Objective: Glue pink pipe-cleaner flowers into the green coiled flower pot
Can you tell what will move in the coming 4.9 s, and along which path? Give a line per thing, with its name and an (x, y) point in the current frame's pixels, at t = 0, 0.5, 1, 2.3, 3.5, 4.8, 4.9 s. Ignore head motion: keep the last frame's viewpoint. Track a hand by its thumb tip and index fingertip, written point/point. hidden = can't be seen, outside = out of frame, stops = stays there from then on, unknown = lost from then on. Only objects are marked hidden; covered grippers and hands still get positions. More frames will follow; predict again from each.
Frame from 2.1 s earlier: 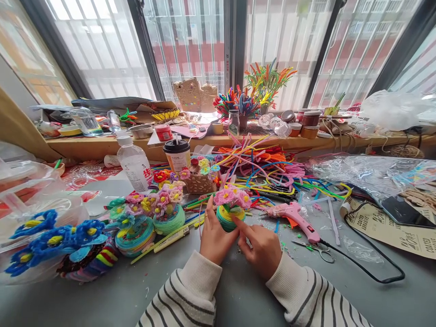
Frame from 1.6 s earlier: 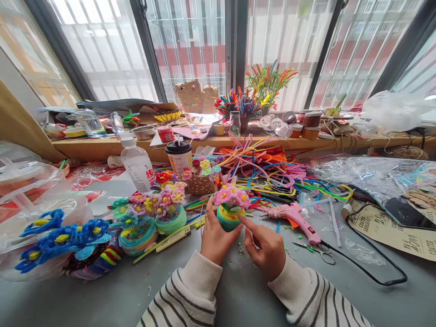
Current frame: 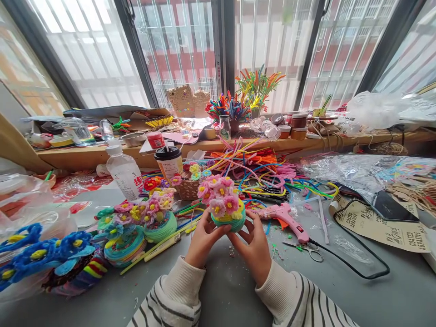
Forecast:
green coiled pot with pink flowers: (225, 205) (223, 204) (216, 202) (224, 205) (236, 214) (224, 205) (222, 205)
left hand: (228, 224)/(219, 205) (232, 225)/(224, 208) (225, 219)/(212, 205) (231, 230)/(219, 203) (239, 242)/(232, 210) (230, 224)/(220, 209) (228, 222)/(217, 209)
right hand: (229, 232)/(242, 212) (228, 233)/(238, 215) (259, 220)/(255, 219) (254, 224)/(251, 223) (258, 224)/(250, 216) (265, 218)/(258, 209) (263, 217)/(259, 210)

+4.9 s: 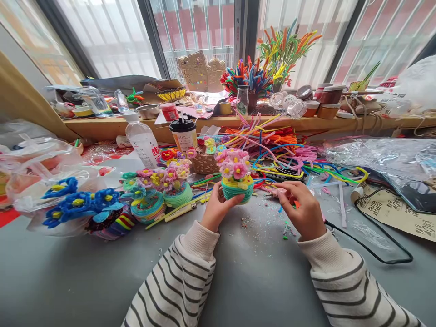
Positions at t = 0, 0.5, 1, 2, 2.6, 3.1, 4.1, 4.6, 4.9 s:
green coiled pot with pink flowers: (236, 178) (244, 180) (244, 180) (234, 175) (230, 173) (235, 175) (244, 181) stops
pink hot glue gun: (305, 195) (305, 195) (305, 195) (305, 195) (300, 194) (308, 180) (306, 173) stops
left hand: (243, 194)/(230, 182) (249, 202)/(235, 183) (249, 203)/(236, 183) (241, 194)/(227, 180) (238, 191)/(224, 178) (243, 195)/(229, 178) (249, 204)/(238, 181) stops
right hand: (279, 193)/(274, 187) (262, 184)/(257, 182) (261, 187)/(257, 186) (264, 208)/(262, 213) (291, 202)/(305, 204) (301, 188)/(313, 184) (300, 187)/(312, 179) stops

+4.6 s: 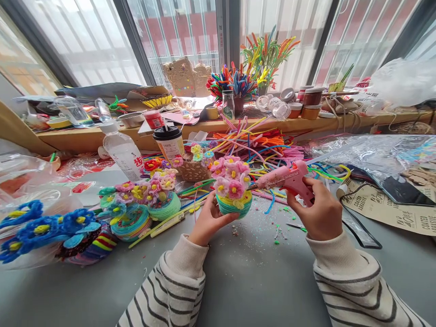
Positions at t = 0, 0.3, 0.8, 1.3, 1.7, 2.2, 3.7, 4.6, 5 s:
green coiled pot with pink flowers: (232, 188) (233, 188) (233, 187) (211, 179) (216, 182) (220, 183) (221, 185) stops
pink hot glue gun: (290, 177) (288, 178) (288, 181) (293, 184) (285, 193) stops
left hand: (238, 214)/(227, 191) (238, 213)/(225, 190) (238, 211)/(225, 191) (218, 199)/(215, 185) (225, 200)/(215, 185) (227, 202)/(216, 186) (229, 204)/(217, 189) stops
right hand: (289, 190)/(299, 181) (287, 191)/(299, 181) (287, 191)/(295, 178) (287, 193)/(296, 189) (282, 205)/(281, 202) (274, 221)/(272, 223) (261, 196)/(258, 190) stops

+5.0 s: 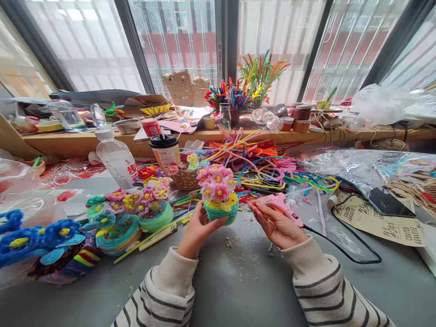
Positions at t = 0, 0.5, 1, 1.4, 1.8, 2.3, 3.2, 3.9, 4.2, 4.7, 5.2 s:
green coiled pot with pink flowers: (219, 196) (219, 196) (218, 196) (218, 196) (221, 197) (223, 199) (231, 204) stops
left hand: (227, 217)/(215, 199) (227, 216)/(215, 198) (225, 215)/(213, 199) (226, 217)/(215, 198) (227, 219)/(216, 197) (229, 223)/(219, 196) (234, 233)/(226, 201) stops
right hand: (256, 206)/(253, 201) (256, 205)/(253, 201) (260, 223)/(248, 205) (255, 206)/(251, 214) (254, 208)/(249, 211) (256, 207)/(254, 204) (248, 204)/(246, 202) (248, 205)/(246, 204) (249, 204)/(246, 203) (261, 202)/(249, 198) (259, 204)/(247, 201)

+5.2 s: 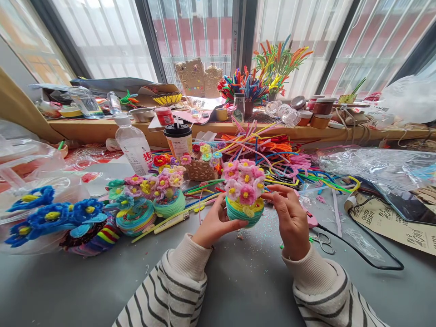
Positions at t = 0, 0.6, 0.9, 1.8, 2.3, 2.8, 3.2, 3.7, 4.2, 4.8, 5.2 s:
green coiled pot with pink flowers: (244, 194) (244, 194) (244, 194) (244, 195) (244, 195) (244, 195) (244, 195) (244, 194) (244, 194) (238, 195) (230, 184)
left hand: (247, 222)/(237, 193) (247, 223)/(238, 192) (247, 223)/(238, 192) (248, 223)/(239, 192) (248, 224)/(238, 192) (248, 222)/(238, 193) (248, 223)/(238, 192) (246, 223)/(239, 192) (247, 223)/(238, 189) (230, 224)/(239, 198) (235, 203)/(223, 189)
right hand: (275, 198)/(261, 194) (277, 202)/(264, 197) (276, 203)/(263, 198) (275, 203)/(264, 198) (275, 203)/(264, 198) (274, 203)/(263, 198) (275, 203)/(264, 198) (273, 205)/(263, 199) (274, 204)/(263, 198) (252, 223)/(249, 199) (243, 216)/(244, 192)

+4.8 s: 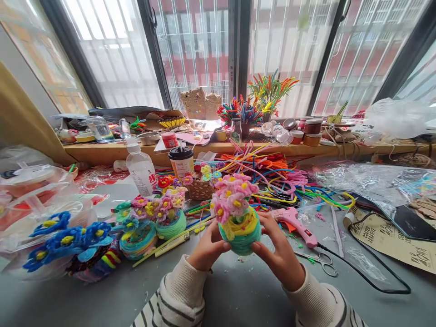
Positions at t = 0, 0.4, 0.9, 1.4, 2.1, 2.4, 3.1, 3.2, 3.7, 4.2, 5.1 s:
green coiled pot with pink flowers: (237, 216) (230, 205) (225, 192) (231, 180) (233, 184) (232, 182) (236, 179) (236, 179) (233, 175) stops
left hand: (229, 246)/(238, 218) (235, 224)/(223, 209) (231, 208)/(218, 196) (222, 192)/(221, 183) (196, 195)/(223, 185) (194, 196)/(223, 184) (200, 191)/(227, 182) (202, 190)/(228, 181) (206, 187)/(226, 179) stops
right hand: (250, 244)/(247, 219) (243, 237)/(243, 212) (237, 213)/(232, 196) (265, 192)/(240, 183) (267, 194)/(243, 184) (272, 195)/(244, 186) (271, 194)/(246, 184) (273, 194)/(248, 183) (271, 191)/(248, 182) stops

